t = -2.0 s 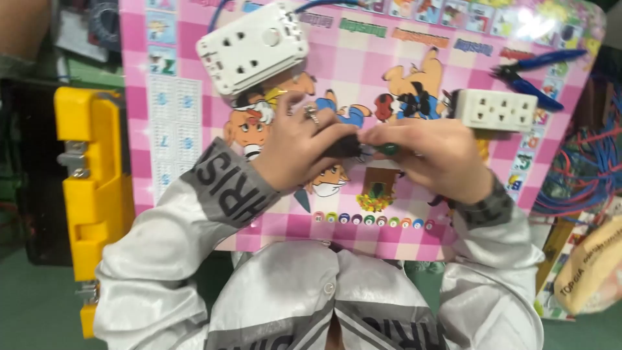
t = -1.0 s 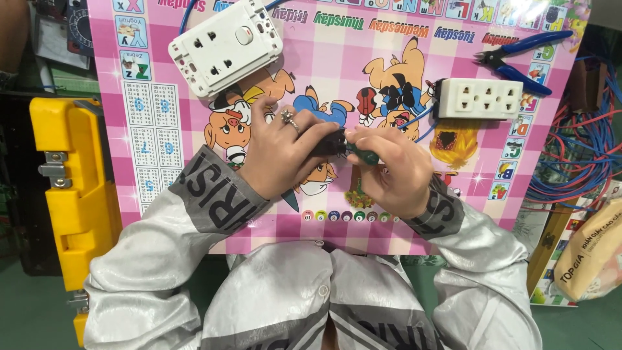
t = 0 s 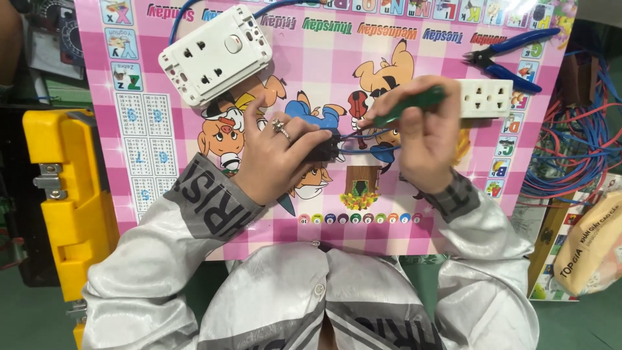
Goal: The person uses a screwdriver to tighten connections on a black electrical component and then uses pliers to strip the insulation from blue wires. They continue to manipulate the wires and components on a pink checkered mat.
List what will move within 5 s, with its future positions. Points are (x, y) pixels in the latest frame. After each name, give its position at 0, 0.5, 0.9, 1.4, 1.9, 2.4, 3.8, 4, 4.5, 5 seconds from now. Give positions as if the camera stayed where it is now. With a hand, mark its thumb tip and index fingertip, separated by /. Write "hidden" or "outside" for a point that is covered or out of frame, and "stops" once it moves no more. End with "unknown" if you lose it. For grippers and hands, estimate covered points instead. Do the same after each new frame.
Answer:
green-handled screwdriver: (398, 110) (386, 102) (387, 103) (386, 102) (383, 102) (382, 103) (382, 122) (376, 128) (358, 145) (363, 155)
white switch and socket plate: (215, 55) (227, 61) (261, 96) (168, 54) (187, 67) (189, 71) stops
left hand: (328, 152)/(325, 131) (246, 89)/(254, 59) (279, 121)/(280, 95) (141, 40)/(153, 10) (155, 46)/(181, 36) (171, 48)/(179, 41) (315, 161)/(313, 132) stops
right hand: (412, 110)/(412, 92) (409, 89)/(407, 79) (407, 91)/(406, 80) (405, 87)/(405, 78) (402, 88)/(400, 79) (400, 89)/(399, 80) (389, 127)/(391, 108) (385, 132)/(381, 115) (343, 150)/(350, 138) (350, 155)/(360, 146)

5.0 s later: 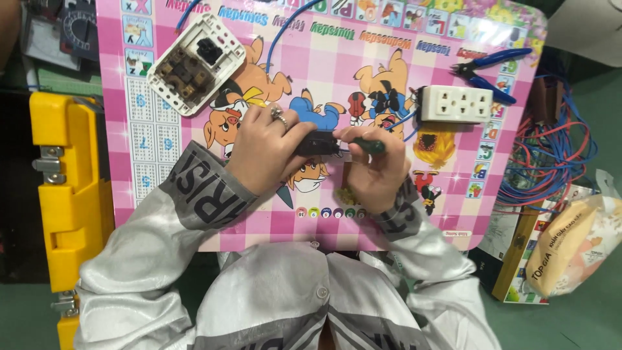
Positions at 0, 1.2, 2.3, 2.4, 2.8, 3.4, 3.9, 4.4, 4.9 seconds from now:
green-handled screwdriver: (364, 145) (436, 104) (399, 142) (399, 144) (416, 135) (414, 131) (418, 136) (429, 142) (428, 142)
left hand: (317, 150)/(314, 128) (313, 150)/(319, 125) (101, 31)/(86, 6) (81, 34)/(73, 11) (84, 63)/(80, 29) (118, 66)/(116, 36) (162, 67)/(160, 49) (167, 66)/(170, 54) (256, 145)/(254, 133)
right hand: (353, 144)/(362, 136) (439, 99)/(448, 98) (395, 148)/(400, 159) (395, 147)/(403, 159) (405, 140)/(415, 135) (414, 139)/(405, 129) (416, 153)/(404, 141) (414, 145)/(422, 138) (413, 146)/(419, 139)

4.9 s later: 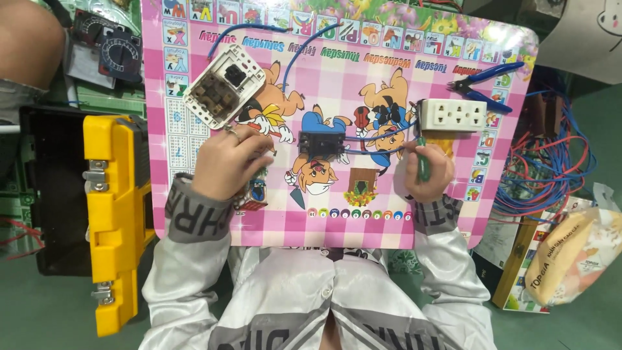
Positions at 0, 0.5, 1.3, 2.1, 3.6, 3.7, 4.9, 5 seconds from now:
green-handled screwdriver: (422, 151) (414, 148) (413, 147) (456, 131) (389, 167) (385, 170) (350, 145) (356, 150)
left hand: (269, 155)/(268, 144) (285, 134)/(282, 132) (299, 127)/(290, 102) (298, 127)/(286, 94) (324, 165)/(334, 147) (324, 164)/(336, 147) (324, 163)/(333, 140) (324, 162)/(334, 140)
right hand: (409, 155)/(414, 149) (403, 153)/(405, 146) (404, 149)/(405, 143) (456, 139)/(459, 133) (394, 169)/(373, 162) (385, 171)/(366, 166) (339, 148)/(346, 155) (343, 152)/(346, 156)

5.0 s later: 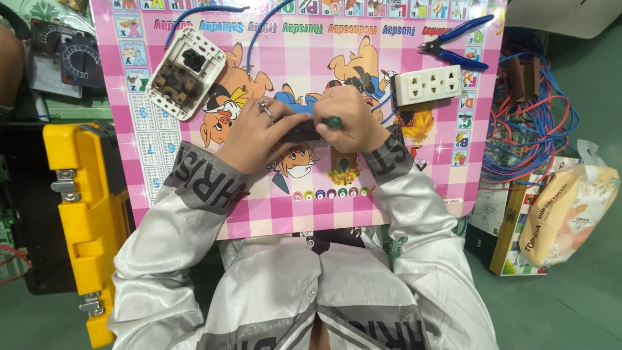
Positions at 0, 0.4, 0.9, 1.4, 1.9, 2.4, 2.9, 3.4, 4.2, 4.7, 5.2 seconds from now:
green-handled screwdriver: (331, 123) (333, 129) (334, 126) (346, 150) (343, 193) (348, 107) (321, 106) (326, 116) stops
black electrical component: (302, 130) (301, 130) (300, 130) (307, 141) (312, 154) (311, 153) (323, 142) (324, 148) stops
left hand: (301, 140)/(308, 116) (301, 139)/(308, 114) (302, 138)/(307, 116) (310, 151)/(317, 129) (314, 161)/(323, 140) (314, 163)/(323, 138) (322, 152)/(333, 128) (316, 140)/(316, 109) (320, 135)/(318, 109) (312, 134)/(310, 109) (297, 148)/(304, 120)
right hand: (315, 124)/(321, 130) (321, 125)/(321, 129) (318, 123)/(323, 127) (331, 148)/(332, 150) (335, 191)/(340, 186) (347, 104)/(355, 103) (377, 106)/(374, 93) (591, 188)/(581, 180) (440, 223)/(441, 225) unknown

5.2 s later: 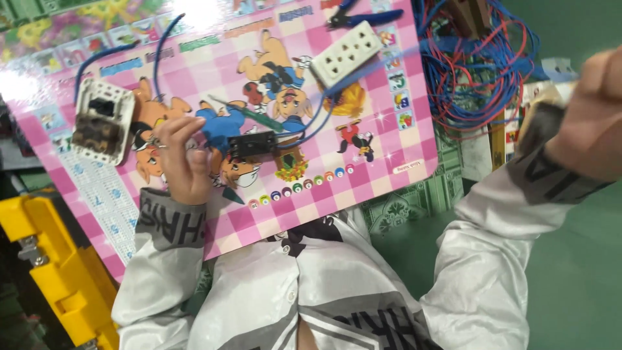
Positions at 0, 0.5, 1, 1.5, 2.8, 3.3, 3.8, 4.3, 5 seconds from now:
blue-handled pliers: (358, 16) (358, 16) (358, 16) (358, 16) (358, 16) (358, 16) (359, 9) (449, 53) (306, 220)
long blue wire: (452, 44) (373, 139) (271, 176) (225, 180) (194, 175) (192, 173) (203, 169) (202, 169) (190, 180)
left hand: (198, 153)/(204, 123) (303, 216)/(309, 211) (173, 218)/(171, 215) (115, 203)/(109, 200) (257, 187)/(254, 182) (251, 181)/(253, 176) (266, 180)/(257, 175) (268, 184)/(258, 178) (258, 193)/(254, 184)
right hand: outside (556, 81)/(535, 86) (401, 131)/(398, 123) (354, 157)/(355, 151) (356, 125)/(353, 117) (356, 122)/(356, 110) (380, 24)/outside (456, 63)/(444, 57) (313, 232)/(290, 219)

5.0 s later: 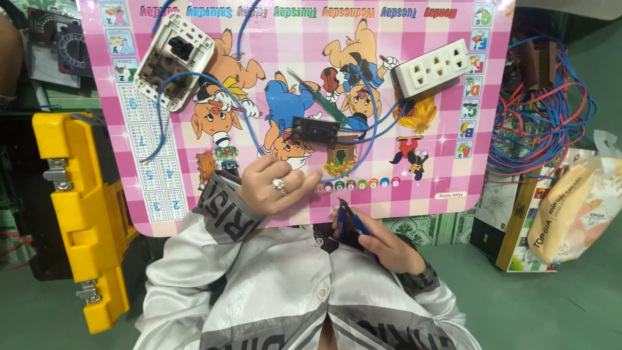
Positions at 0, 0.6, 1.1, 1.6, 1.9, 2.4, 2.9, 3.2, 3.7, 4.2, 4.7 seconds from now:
green-handled screwdriver: (318, 96) (318, 96) (318, 96) (318, 96) (318, 96) (318, 96) (318, 96) (318, 96) (336, 35) (339, 40) (339, 40)
black electrical component: (315, 130) (315, 130) (315, 130) (315, 130) (315, 130) (315, 130) (315, 130) (315, 130) (314, 49) stops
blue-handled pliers: (352, 222) (342, 9) (282, 19) (333, 196) (324, 196) (376, 173) (340, 168) (316, 190) (315, 132) (333, 181) (326, 177)
long blue wire: (259, 151) (215, 168) (229, 156) (239, 162) (236, 164) (246, 178) (226, 168) (206, 160) (193, 143) (216, 148) (216, 148)
short blue wire: (247, 17) (247, 17) (243, 20) (304, 188) (309, 180) (343, 145) (319, 141) (303, 137) (313, 100) (330, 121) (321, 111)
left hand: (322, 183)/(320, 173) (285, 192)/(276, 181) (275, 187)/(273, 190) (280, 198)/(278, 194) (292, 209)/(290, 189) (309, 182)/(309, 173) (286, 145)/(290, 145) (272, 139)/(277, 138) (280, 104)/(288, 101) (319, 135)/(317, 127) (316, 161)/(310, 137)
right hand: (357, 236)/(332, 216) (340, 17)/outside (304, 24)/(288, 5) (324, 178)/(325, 173) (329, 171)/(328, 171) (360, 176)/(361, 154) (349, 154)/(340, 151) (313, 173)/(313, 168) (320, 117)/(318, 110) (340, 158)/(336, 156) (336, 152)/(332, 150)

